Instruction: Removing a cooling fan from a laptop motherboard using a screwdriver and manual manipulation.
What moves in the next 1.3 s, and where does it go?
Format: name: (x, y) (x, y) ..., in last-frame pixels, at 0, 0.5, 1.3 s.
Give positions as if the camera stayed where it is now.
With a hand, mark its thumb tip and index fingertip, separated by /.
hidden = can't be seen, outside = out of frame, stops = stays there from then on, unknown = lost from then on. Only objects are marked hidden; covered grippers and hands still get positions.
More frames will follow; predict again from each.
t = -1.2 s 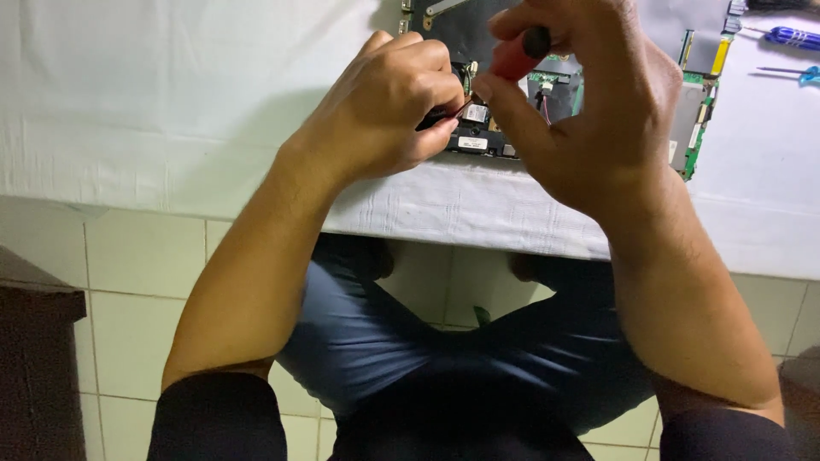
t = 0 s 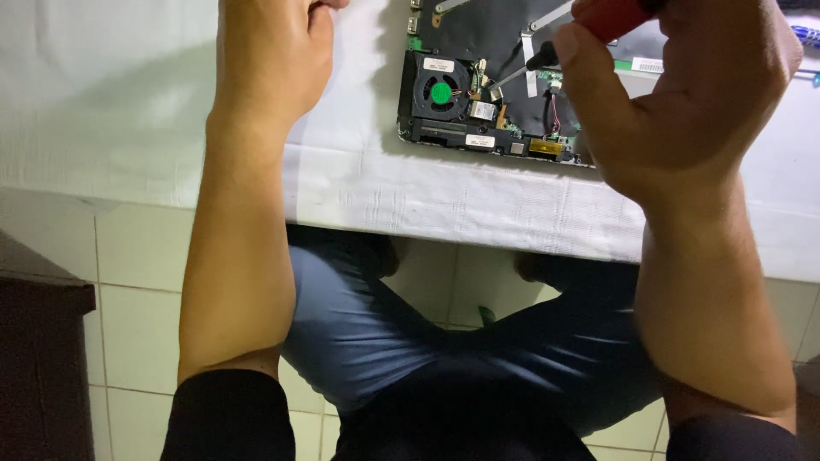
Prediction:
red-handled screwdriver: (587, 26) (585, 26) (551, 19)
left hand: (311, 7)/(330, 10) (344, 54)/(369, 54) (362, 63)/(377, 59)
right hand: (571, 19)/(604, 23) (566, 26)/(599, 28) (537, 18)/outside

